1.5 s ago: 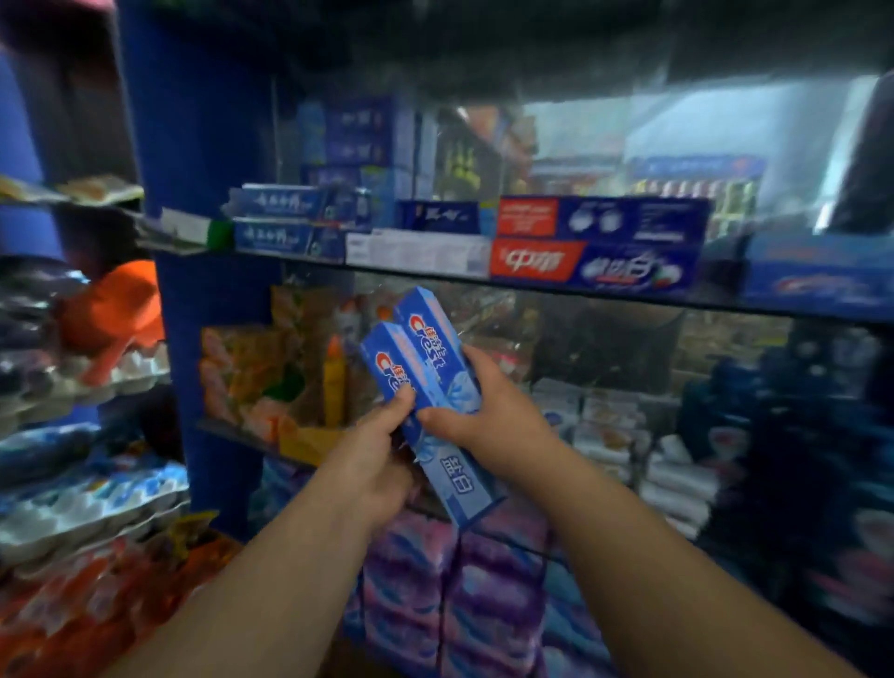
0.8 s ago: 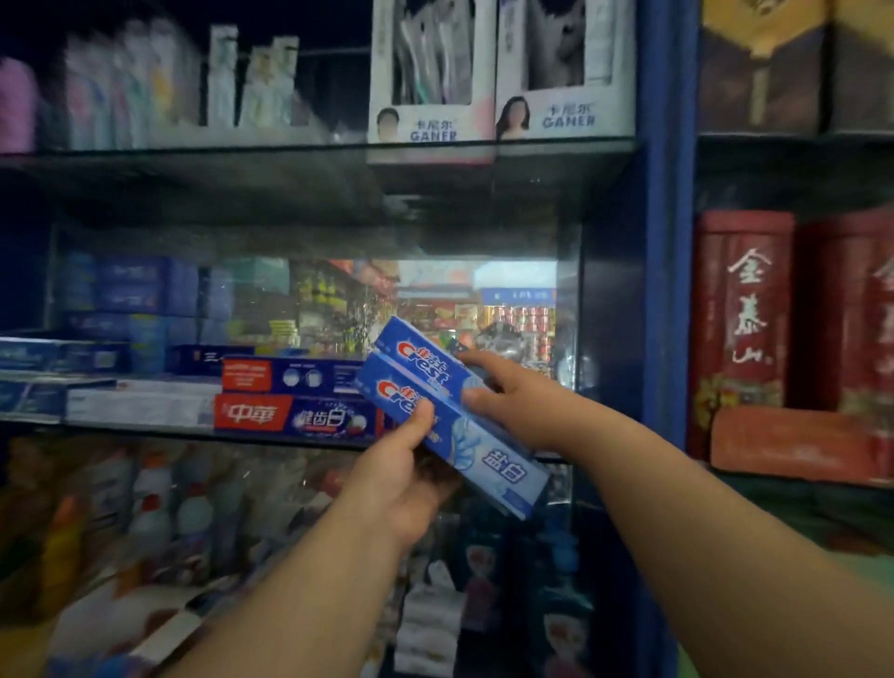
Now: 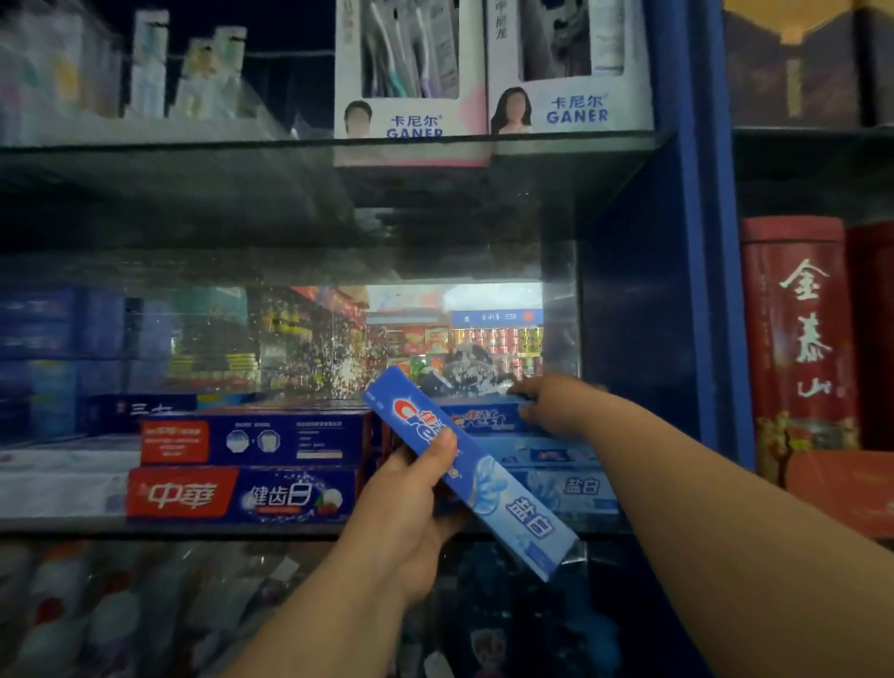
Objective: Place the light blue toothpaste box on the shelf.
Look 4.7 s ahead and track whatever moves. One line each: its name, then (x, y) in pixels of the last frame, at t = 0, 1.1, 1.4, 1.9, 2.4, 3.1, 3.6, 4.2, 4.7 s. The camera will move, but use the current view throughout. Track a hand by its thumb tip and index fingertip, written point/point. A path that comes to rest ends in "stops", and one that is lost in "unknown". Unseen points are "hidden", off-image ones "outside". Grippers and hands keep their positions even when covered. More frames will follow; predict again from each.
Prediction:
light blue Crest toothpaste box: (500, 417) (510, 432) (510, 447) (503, 430) (508, 446) (509, 441) (507, 444) (504, 447) hidden
light blue Crest toothpaste box: hidden hidden hidden hidden hidden hidden (464, 415) (508, 417) (501, 443)
light blue Crest toothpaste box: (471, 472) (473, 481) (474, 483) (473, 501) (473, 505) (473, 502) (473, 466) (436, 515) (441, 525)
left hand: (457, 435)/(467, 433) (459, 444)/(478, 457) (458, 444)/(478, 456) (461, 463)/(469, 454) (463, 465)/(468, 459) (464, 464)/(469, 459) (460, 430)/(467, 414) (419, 485)/(421, 462) (424, 496)/(426, 475)
right hand: (521, 405)/(506, 386) (509, 413)/(507, 415) (494, 444)/(503, 432) (498, 410)/(491, 405) (502, 437)/(497, 421) (484, 470)/(482, 451) (477, 455)/(456, 401) (527, 409)/(509, 392) (519, 425)/(505, 414)

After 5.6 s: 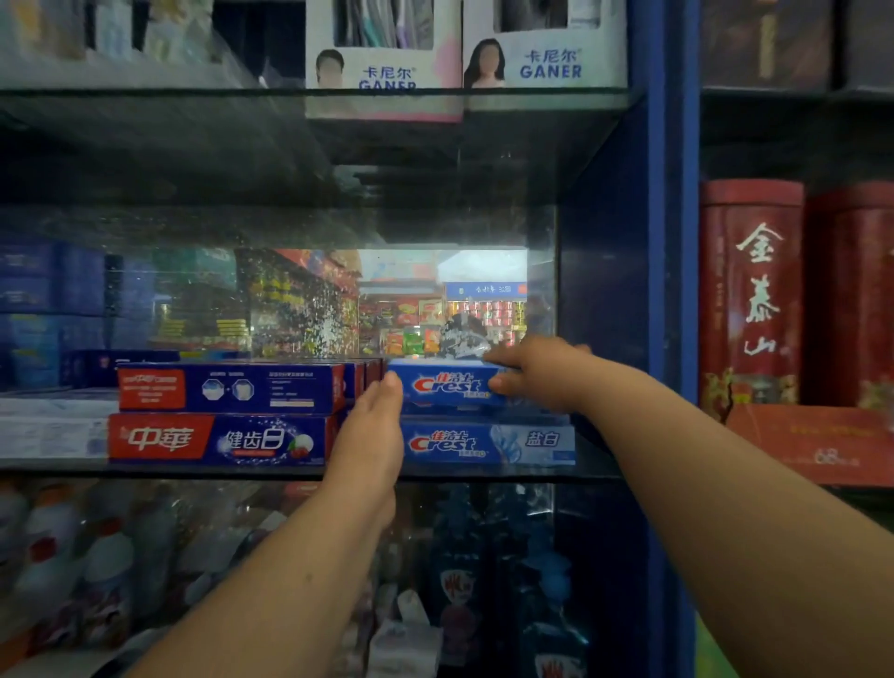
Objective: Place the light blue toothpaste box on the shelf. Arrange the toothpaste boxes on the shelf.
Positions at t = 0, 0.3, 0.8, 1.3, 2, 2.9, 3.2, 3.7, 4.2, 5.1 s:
light blue Crest toothpaste box: (472, 386) (467, 401) (476, 402) (482, 403) (481, 402) (486, 401) (476, 401) (487, 400) stops
red and navy Zhonghua toothpaste box: (226, 387) (226, 387) (226, 387) (226, 387) (226, 387) (226, 387) (226, 387) (226, 387) (226, 387) (207, 390)
left hand: (393, 370)/(405, 379) (376, 356)/(404, 396) (381, 348)/(413, 394) (388, 325)/(413, 379) (382, 328)/(404, 390) (427, 354)/(414, 388) (418, 371)/(390, 376) (365, 446)/(336, 402) (169, 445)/(146, 408) (151, 417)/(123, 359)
right hand: (489, 378)/(481, 352) (478, 393)/(471, 360) (562, 352)/(550, 389) (561, 330)/(540, 387) (573, 324)/(552, 383) (556, 369)/(552, 394) (551, 380)/(561, 381) (414, 453)/(439, 385) (265, 458)/(296, 383) (261, 413)/(288, 381)

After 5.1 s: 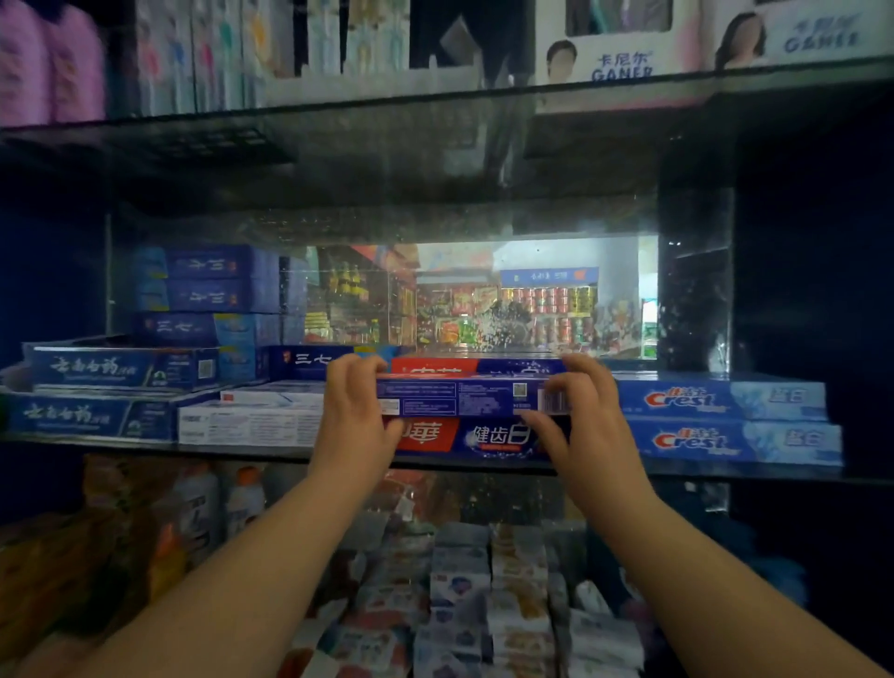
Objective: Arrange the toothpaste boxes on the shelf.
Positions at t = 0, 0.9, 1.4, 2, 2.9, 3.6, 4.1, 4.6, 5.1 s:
red and navy Zhonghua toothpaste box: (464, 387) (478, 333) (467, 362) (478, 382) (484, 382) (483, 383) (478, 382) (473, 332) (478, 336)
left hand: (404, 412)/(380, 358) (426, 397)/(371, 340) (435, 422)/(393, 378) (442, 423)/(370, 356) (449, 428)/(372, 360) (436, 430)/(378, 382) (403, 366)/(403, 357) (392, 331)/(405, 316) (397, 337)/(406, 324)
right hand: (525, 411)/(542, 379) (541, 367)/(573, 314) (516, 387)/(545, 327) (528, 393)/(571, 336) (520, 410)/(582, 331) (518, 420)/(596, 339) (554, 377)/(576, 364) (547, 312)/(549, 322) (543, 302)/(549, 321)

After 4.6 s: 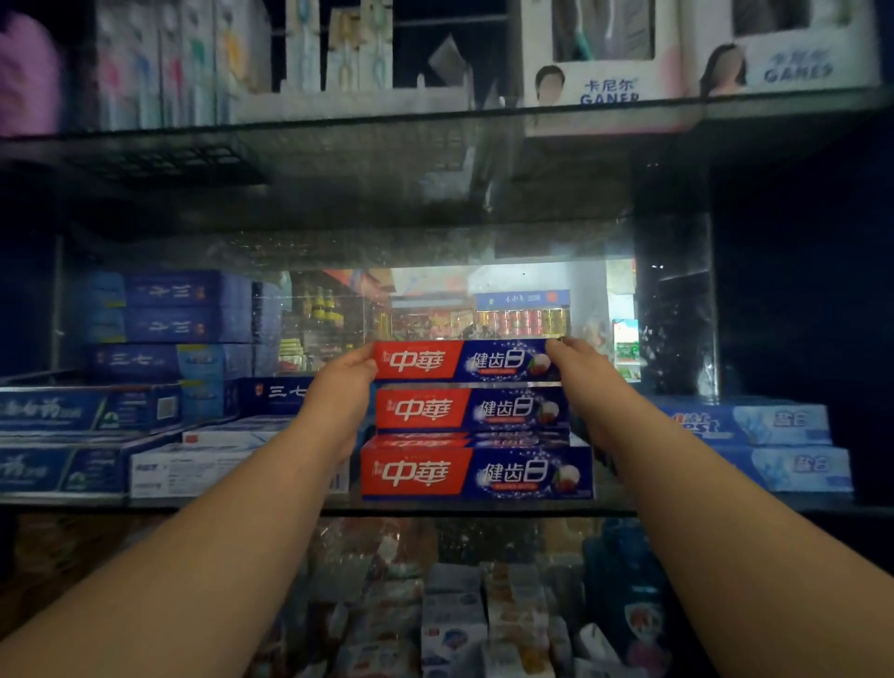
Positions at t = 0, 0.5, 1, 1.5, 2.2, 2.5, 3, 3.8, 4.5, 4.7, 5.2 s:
red and navy Zhonghua toothpaste box: (476, 471) (476, 471) (476, 471) (475, 456) (473, 414) (474, 414) (473, 414) (472, 413) (475, 412) (476, 412) (484, 413)
left hand: (379, 362)/(393, 345) (384, 368)/(393, 354) (395, 397)/(381, 379) (382, 426)/(371, 395) (403, 416)/(371, 382) (398, 423)/(374, 392) (401, 425)/(357, 393) (404, 436)/(397, 422) (401, 432)/(366, 402) (407, 430)/(360, 379) (265, 479)/(246, 428)
right hand: (545, 339)/(544, 349) (540, 328)/(544, 347) (544, 404)/(588, 378) (569, 438)/(586, 419) (554, 410)/(567, 402) (554, 414)/(564, 408) (551, 422)/(561, 419) (555, 427)/(556, 424) (556, 426)/(559, 427) (557, 426)/(568, 409) (355, 473)/(342, 417)

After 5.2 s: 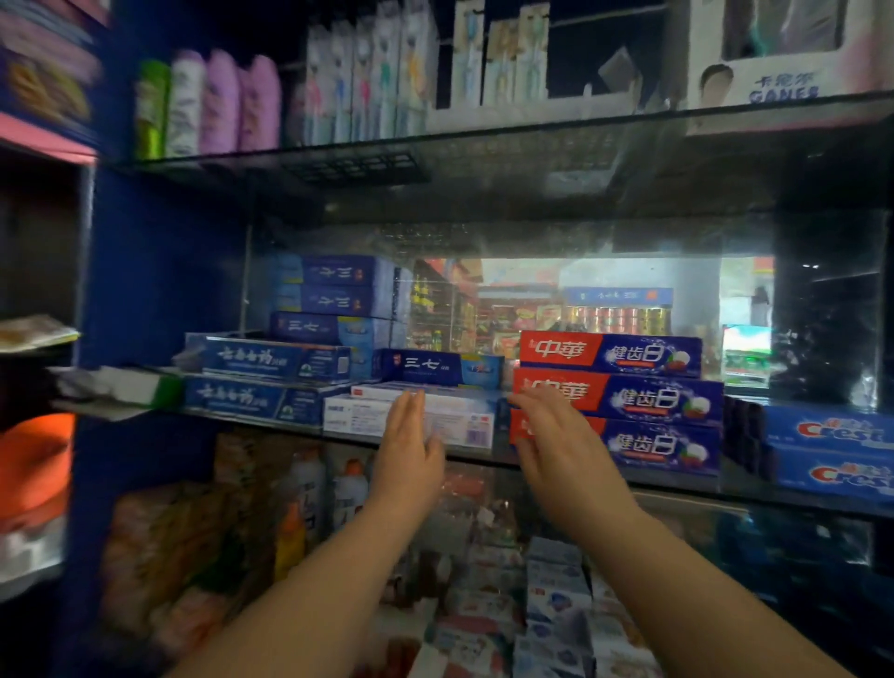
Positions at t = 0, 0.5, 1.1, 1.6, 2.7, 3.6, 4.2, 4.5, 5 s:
white Lengsuanling toothpaste box: (408, 421) (412, 418) (396, 414) (414, 421) (418, 419) (417, 422) (423, 409) (408, 360) (420, 368)
white Lengsuanling toothpaste box: hidden hidden hidden hidden (415, 389) (414, 390) (415, 414) stops
left hand: (433, 426)/(416, 385) (394, 424)/(381, 385) (385, 475)/(374, 434) (403, 396)/(395, 362) (418, 414)/(407, 381) (414, 420)/(402, 382) (404, 419)/(402, 374) (405, 375)/(404, 334) (390, 397)/(373, 361)
right hand: (518, 428)/(506, 382) (425, 431)/(438, 402) (416, 420)/(436, 390) (439, 407)/(438, 398) (417, 382)/(441, 392) (421, 381)/(445, 391) (400, 379)/(410, 371) (411, 374)/(418, 355) (423, 358)/(436, 357)

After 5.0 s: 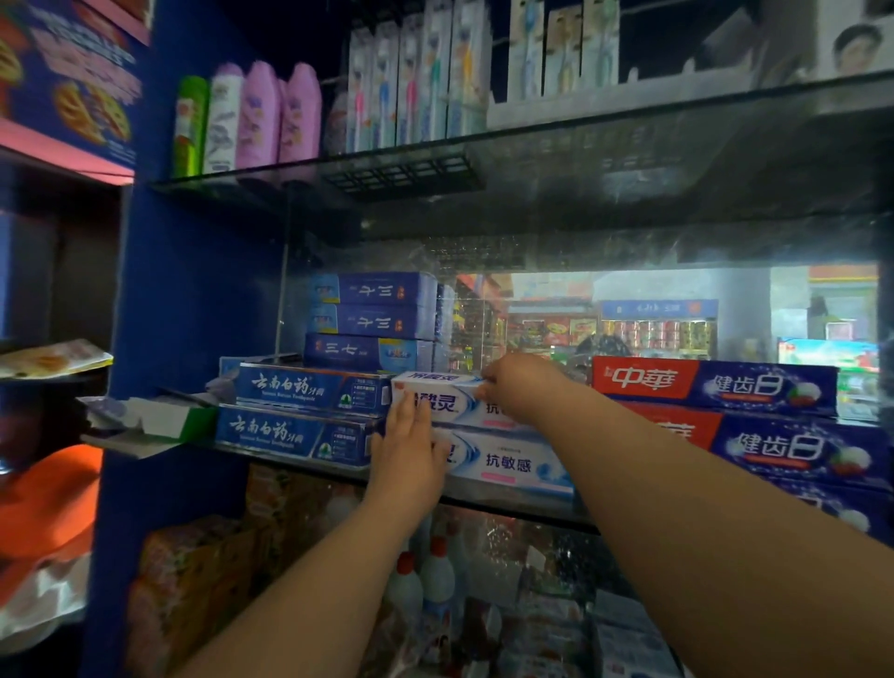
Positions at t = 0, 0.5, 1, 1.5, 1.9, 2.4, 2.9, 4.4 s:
white Lengsuanling toothpaste box: (479, 459) (479, 459) (479, 459) (479, 459) (479, 459) (479, 459) (460, 457) (477, 464)
left hand: (441, 435)/(420, 392) (461, 443)/(446, 410) (458, 444)/(445, 408) (372, 457)/(328, 425) (382, 464)/(332, 430) (335, 467)/(297, 438) (428, 407)/(401, 384) (452, 428)/(419, 410)
right hand: (480, 389)/(492, 387) (481, 388)/(480, 378) (484, 397)/(482, 378) (388, 451)/(391, 418) (380, 509)/(421, 451) (337, 487)/(347, 432) (481, 436)/(548, 385) (495, 473)/(553, 416)

